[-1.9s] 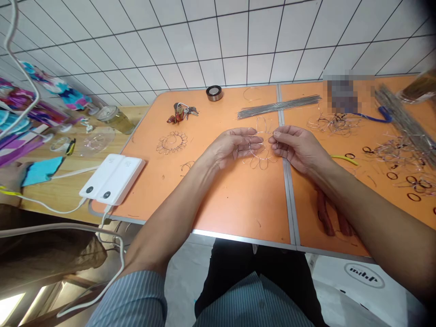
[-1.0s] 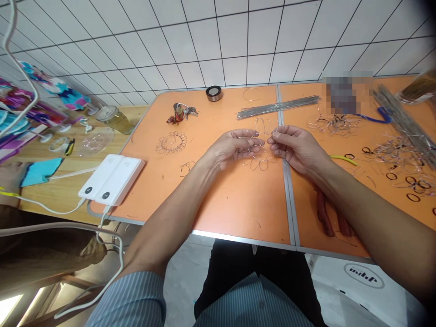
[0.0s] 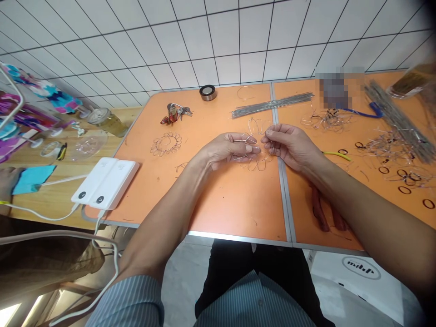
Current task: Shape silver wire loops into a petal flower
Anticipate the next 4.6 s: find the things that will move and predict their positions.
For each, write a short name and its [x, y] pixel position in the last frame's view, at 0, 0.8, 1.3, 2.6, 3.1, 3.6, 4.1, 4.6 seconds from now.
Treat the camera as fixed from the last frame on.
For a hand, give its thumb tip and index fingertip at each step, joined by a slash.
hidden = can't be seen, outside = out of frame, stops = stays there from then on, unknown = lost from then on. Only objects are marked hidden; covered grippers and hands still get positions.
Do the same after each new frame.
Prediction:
silver wire petal flower: [254, 149] [253, 149] [252, 145] [249, 141] [247, 138] [249, 137] [248, 139] [250, 141]
left hand: [257, 148]/[254, 143] [255, 143]/[255, 140] [248, 136]/[249, 133] [246, 131]/[248, 128] [240, 128]/[244, 124] [244, 129]/[247, 126] [245, 128]/[248, 126] [248, 132]/[250, 130]
right hand: [259, 135]/[268, 135] [258, 135]/[267, 136] [264, 123]/[271, 129] [261, 144]/[258, 142] [274, 128]/[274, 122] [271, 133]/[265, 127] [272, 132]/[266, 129] [275, 130]/[268, 129]

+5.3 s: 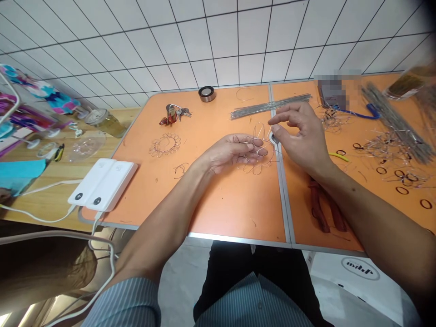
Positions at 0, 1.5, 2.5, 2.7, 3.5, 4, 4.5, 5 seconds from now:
right hand: [275, 126]/[268, 126] [269, 132]/[269, 135] [268, 134]/[269, 139] [268, 134]/[269, 139] [270, 134]/[266, 130] [268, 137]/[263, 128] [270, 137]/[261, 132] [271, 133]/[262, 133]

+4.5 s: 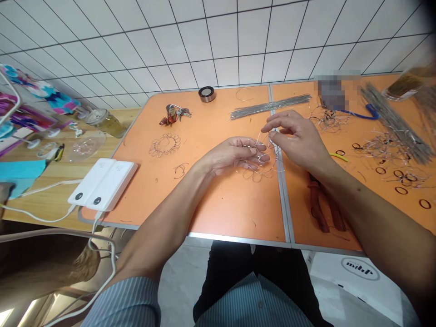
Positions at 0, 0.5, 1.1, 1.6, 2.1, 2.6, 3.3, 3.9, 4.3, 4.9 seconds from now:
right hand: [269, 137]/[261, 133] [271, 133]/[262, 133] [269, 136]/[260, 137] [267, 138]/[260, 138] [265, 134]/[264, 137] [270, 133]/[265, 130] [261, 141]/[259, 141] [263, 141]/[264, 145] [263, 140]/[262, 145] [272, 128]/[268, 130]

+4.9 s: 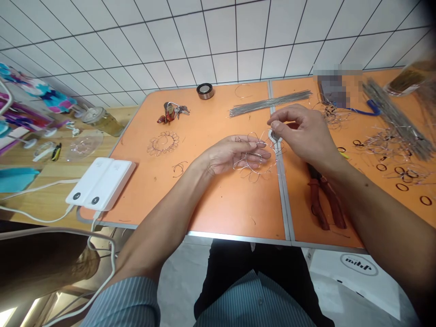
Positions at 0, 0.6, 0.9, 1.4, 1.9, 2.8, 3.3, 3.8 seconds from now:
left hand: [261, 143]/[264, 147] [258, 142]/[262, 145] [257, 143]/[262, 145] [257, 143]/[261, 144] [258, 145]/[263, 136] stops
right hand: [272, 125]/[267, 127] [272, 127]/[273, 133] [269, 131]/[272, 137] stops

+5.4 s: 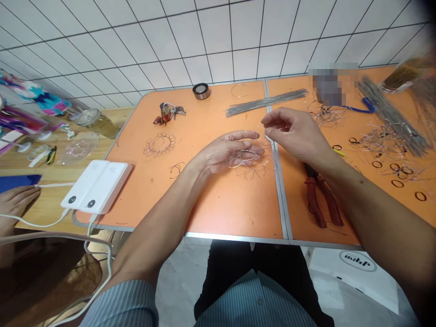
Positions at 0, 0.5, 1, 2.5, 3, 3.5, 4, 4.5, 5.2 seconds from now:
left hand: [254, 144]/[257, 138] [254, 145]/[258, 139] [250, 150]/[257, 141] [248, 149]/[256, 141] [253, 148]/[257, 141] [254, 145]/[257, 142] [253, 145]/[257, 142] [249, 144]/[256, 139] [250, 133]/[253, 137]
right hand: [267, 135]/[261, 127] [265, 134]/[256, 129] [265, 134]/[259, 134] [265, 133]/[262, 137] [264, 133]/[262, 137] [264, 134]/[262, 137] [263, 133]/[263, 136] [265, 130]/[264, 134] [268, 129]/[266, 132]

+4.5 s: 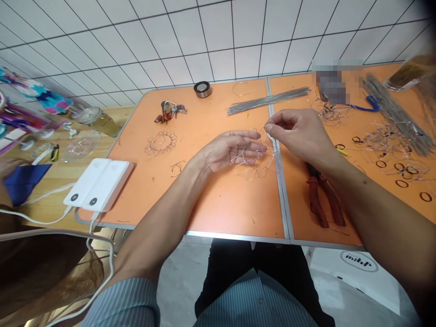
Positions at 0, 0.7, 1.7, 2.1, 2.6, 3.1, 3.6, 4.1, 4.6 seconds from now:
left hand: [251, 143]/[258, 138] [252, 131]/[255, 136] [251, 133]/[256, 136] [252, 132]/[256, 136] [252, 142]/[256, 137] [252, 141]/[256, 138] [256, 139]/[255, 139] stops

